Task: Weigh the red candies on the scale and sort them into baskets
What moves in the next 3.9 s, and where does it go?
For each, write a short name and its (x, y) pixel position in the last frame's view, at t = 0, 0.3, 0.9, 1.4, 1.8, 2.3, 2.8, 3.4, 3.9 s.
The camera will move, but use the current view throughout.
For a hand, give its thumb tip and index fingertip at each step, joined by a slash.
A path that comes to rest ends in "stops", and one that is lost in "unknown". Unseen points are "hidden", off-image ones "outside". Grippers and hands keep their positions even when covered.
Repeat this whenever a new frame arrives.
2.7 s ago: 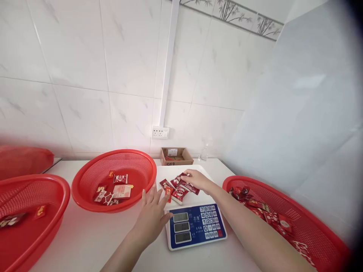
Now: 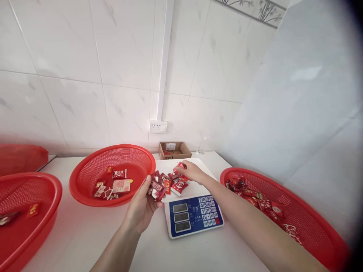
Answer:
handful of dark red candy packets: (157, 187) (154, 186) (161, 187) (159, 198) (155, 195) (149, 194) (142, 189) (142, 188) (139, 188)
bright red square candy packet: (180, 168) (179, 174) (181, 175) (165, 193) (158, 185) (150, 182) (143, 178) (143, 178) (143, 197)
left hand: (153, 177)/(158, 178) (149, 175)/(155, 176) (156, 178)/(160, 176) (157, 179)/(165, 179) (152, 177)/(161, 175) (145, 176)/(150, 174) (137, 174)/(143, 170) (136, 174)/(142, 170) (134, 180)/(140, 178)
right hand: (175, 167)/(181, 169) (177, 169)/(181, 170) (180, 168)/(181, 171) (163, 180)/(165, 184) (169, 160)/(168, 162) (159, 183)/(150, 174) (177, 169)/(174, 162) (184, 169)/(181, 166) (228, 209)/(223, 201)

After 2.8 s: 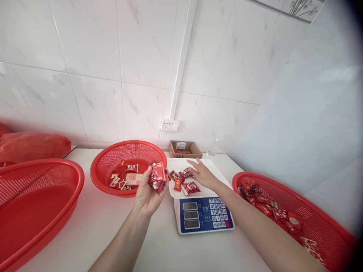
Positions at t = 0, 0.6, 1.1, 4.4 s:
bright red square candy packet: (158, 172) (158, 172) (162, 189) hidden
left hand: (152, 168)/(158, 165) (152, 168)/(158, 165) (154, 172)/(159, 171) (126, 185)/(129, 178)
right hand: (189, 167)/(186, 161) (196, 169)/(193, 165) (243, 212)/(237, 204) unknown

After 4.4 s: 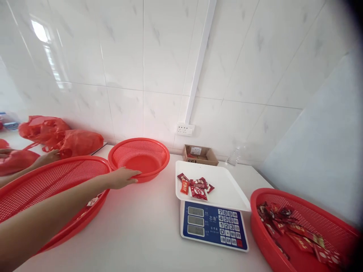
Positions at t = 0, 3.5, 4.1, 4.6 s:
bunch of small red and orange candies: (195, 187) (206, 188) (146, 165) (146, 165)
left hand: (138, 177)/(141, 173) (208, 195)/(211, 183) (178, 158)/(175, 157) (226, 245)/(214, 198)

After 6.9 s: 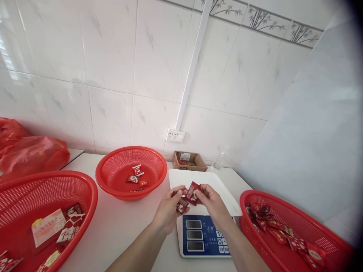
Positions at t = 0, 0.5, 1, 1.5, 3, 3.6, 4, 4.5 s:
handful of dark red candy packets: (187, 199) (175, 197) (171, 194) (172, 194) (176, 194) (176, 190) (180, 192) (188, 199)
left hand: (184, 189)/(185, 187) (174, 184)/(173, 181) (171, 182)/(170, 179) (173, 188)/(171, 179) (177, 190)/(174, 179) (169, 183)/(166, 177) (170, 183)/(167, 176) (175, 189)/(170, 175)
right hand: (196, 188)/(197, 191) (202, 194)/(201, 192) (190, 199)/(185, 190) (185, 185)/(183, 180) (182, 194)/(180, 189) (187, 186)/(183, 187) (190, 191)/(181, 185) (190, 186)/(185, 186)

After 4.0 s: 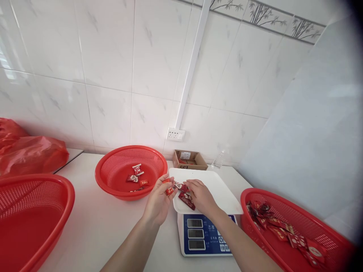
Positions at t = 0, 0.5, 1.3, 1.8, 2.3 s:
handful of dark red candy packets: (180, 191) (189, 198) (189, 198) (189, 198) (194, 198)
bright red square candy packet: hidden (192, 188) (195, 191) (200, 194) (200, 194)
left hand: (170, 182)/(168, 175) (176, 188)/(171, 174) (184, 185)/(176, 171) (191, 194)/(195, 190) (196, 190)/(200, 188)
right hand: (190, 189)/(182, 184) (191, 185)/(186, 184) (200, 186)/(194, 186) (220, 218)/(213, 213) (254, 270)/(246, 259)

